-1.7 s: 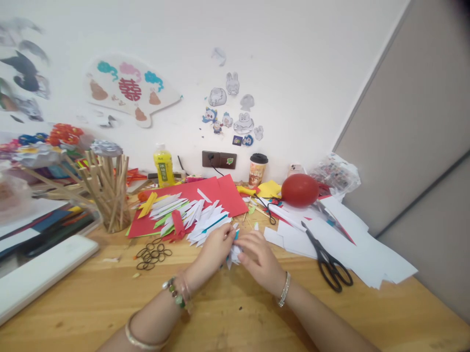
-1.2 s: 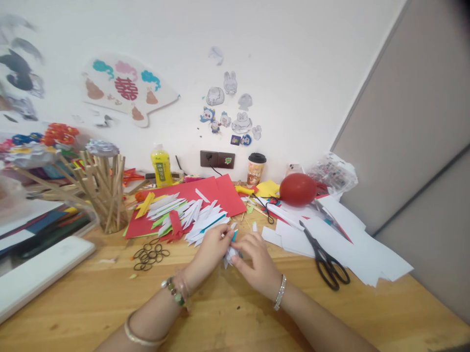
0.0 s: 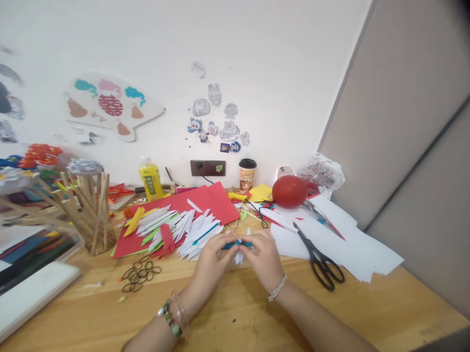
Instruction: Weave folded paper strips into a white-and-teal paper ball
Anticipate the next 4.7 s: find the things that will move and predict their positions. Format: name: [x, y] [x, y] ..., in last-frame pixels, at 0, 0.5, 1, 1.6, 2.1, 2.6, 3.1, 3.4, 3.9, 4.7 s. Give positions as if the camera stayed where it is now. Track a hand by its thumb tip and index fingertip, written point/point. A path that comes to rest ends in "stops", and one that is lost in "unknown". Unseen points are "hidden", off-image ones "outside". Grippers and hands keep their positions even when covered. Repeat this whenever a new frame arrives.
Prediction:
white-and-teal woven paper ball: [239, 251] [238, 253] [234, 278] [237, 276] [238, 278] [241, 273] [238, 275] [239, 275] [237, 273] [237, 269]
left hand: [238, 247]/[239, 243] [236, 250]/[238, 246] [240, 260]/[237, 258] [241, 261]/[234, 259] [241, 260]/[235, 259] [236, 252]/[235, 255] [237, 253]/[233, 257] [236, 252]/[233, 257] [232, 251]/[230, 258] [232, 248]/[229, 256]
right hand: [241, 245]/[239, 241] [238, 248]/[239, 248] [237, 265]/[242, 266] [236, 265]/[239, 257] [236, 262]/[239, 259] [238, 259]/[239, 259] [235, 258]/[237, 263] [235, 261]/[234, 261] [238, 260]/[233, 266] [239, 258]/[229, 259]

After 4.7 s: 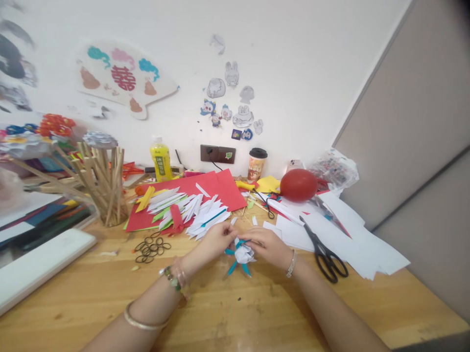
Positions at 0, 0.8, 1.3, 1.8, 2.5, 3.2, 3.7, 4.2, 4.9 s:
white-and-teal woven paper ball: [243, 253] [243, 252] [240, 234] [249, 227] [244, 234] [236, 254] [238, 256] [241, 253] [237, 247]
left hand: [238, 233]/[236, 240] [238, 233]/[235, 239] [237, 225]/[238, 229] [239, 237]/[244, 234] [236, 227]/[238, 229] [241, 231]/[237, 241] [242, 233]/[236, 242] [243, 228]/[240, 236] [238, 223]/[235, 231]
right hand: [246, 243]/[236, 243] [247, 242]/[238, 245] [244, 236]/[242, 227] [246, 230]/[251, 220] [249, 232]/[249, 223] [245, 244]/[238, 245] [244, 244]/[244, 248] [249, 242]/[240, 243] [245, 250]/[238, 235]

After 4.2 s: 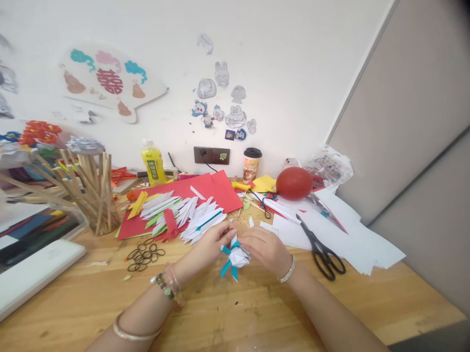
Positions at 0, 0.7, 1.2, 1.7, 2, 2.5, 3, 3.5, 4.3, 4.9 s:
white-and-teal woven paper ball: [237, 256] [232, 250] [234, 253] [233, 252] [232, 251] [235, 241] [232, 245] [231, 244] [232, 243] [234, 248]
left hand: [238, 230]/[236, 239] [233, 225]/[231, 234] [237, 229]/[235, 237] [234, 226]/[233, 235] [232, 225]/[232, 233] [225, 223]/[228, 228] [228, 227]/[231, 233] [225, 225]/[228, 230] [225, 218]/[224, 225] [234, 222]/[231, 230]
right hand: [245, 244]/[235, 246] [240, 253]/[233, 238] [241, 251]/[231, 243] [240, 252]/[231, 243] [240, 254]/[230, 242] [241, 256]/[234, 228] [239, 259]/[230, 239] [240, 270]/[230, 241] [251, 240]/[241, 239] [253, 237]/[243, 237]

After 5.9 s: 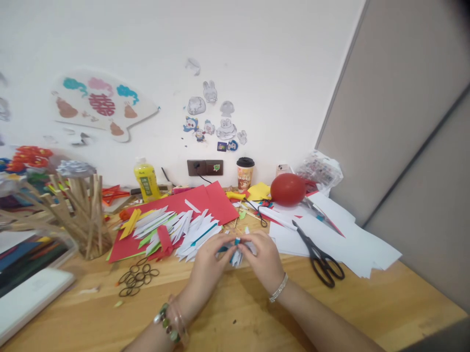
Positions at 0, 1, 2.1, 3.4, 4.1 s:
white-and-teal woven paper ball: [237, 251] [234, 272] [236, 274] [236, 280] [235, 280]
left hand: [234, 246]/[236, 241] [239, 258]/[230, 257] [235, 251]/[236, 257] [237, 256]/[233, 261] [236, 255]/[231, 260]
right hand: [242, 244]/[239, 241] [235, 258]/[240, 254] [236, 258]/[236, 253] [235, 266]/[238, 262] [234, 264]/[236, 267]

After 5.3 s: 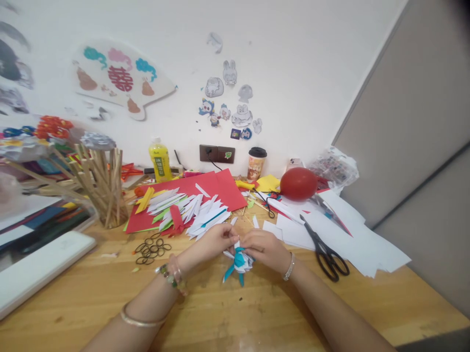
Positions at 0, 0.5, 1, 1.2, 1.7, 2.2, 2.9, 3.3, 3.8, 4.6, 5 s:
white-and-teal woven paper ball: [242, 261] [241, 264] [241, 262] [242, 263] [241, 260] [240, 258] [241, 259] [241, 257] [241, 255] [239, 242] [243, 235]
left hand: [243, 239]/[237, 243] [242, 242]/[238, 245] [242, 240]/[237, 244] [242, 240]/[237, 244] [239, 238]/[235, 242] [240, 238]/[236, 241] [241, 237]/[237, 242] [238, 236]/[236, 241] [237, 234]/[235, 240] [237, 223]/[232, 229] [236, 223]/[234, 225]
right hand: [242, 251]/[237, 251] [242, 251]/[239, 254] [241, 250]/[235, 252] [240, 250]/[236, 252] [242, 248]/[233, 249] [248, 250]/[232, 246] [252, 255]/[233, 249] [249, 254]/[233, 250] [252, 252]/[234, 249] [252, 243]/[235, 239] [258, 223]/[254, 219]

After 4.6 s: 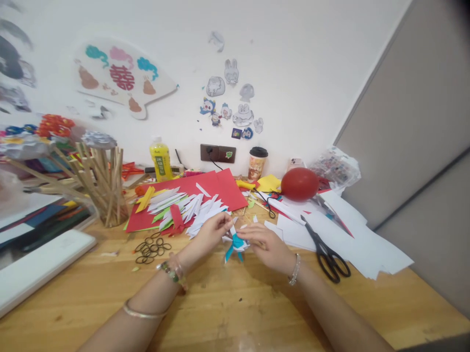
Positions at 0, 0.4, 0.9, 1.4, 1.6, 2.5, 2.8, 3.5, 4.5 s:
white-and-teal woven paper ball: [239, 242] [244, 236] [244, 245] [249, 237] [249, 237] [249, 230] [248, 226] [248, 234] [251, 236]
left hand: [238, 223]/[233, 229] [237, 223]/[234, 225] [246, 234]/[248, 228] [244, 232]/[247, 228] [244, 234]/[247, 230] [241, 232]/[241, 231] [240, 233]/[243, 233] [243, 233]/[245, 228] [244, 238]/[249, 232]
right hand: [253, 244]/[235, 239] [259, 223]/[255, 219] [248, 232]/[247, 230] [252, 230]/[249, 227] [253, 231]/[249, 228] [257, 226]/[253, 219] [257, 227]/[253, 224] [251, 232]/[249, 232] [252, 234]/[252, 233]

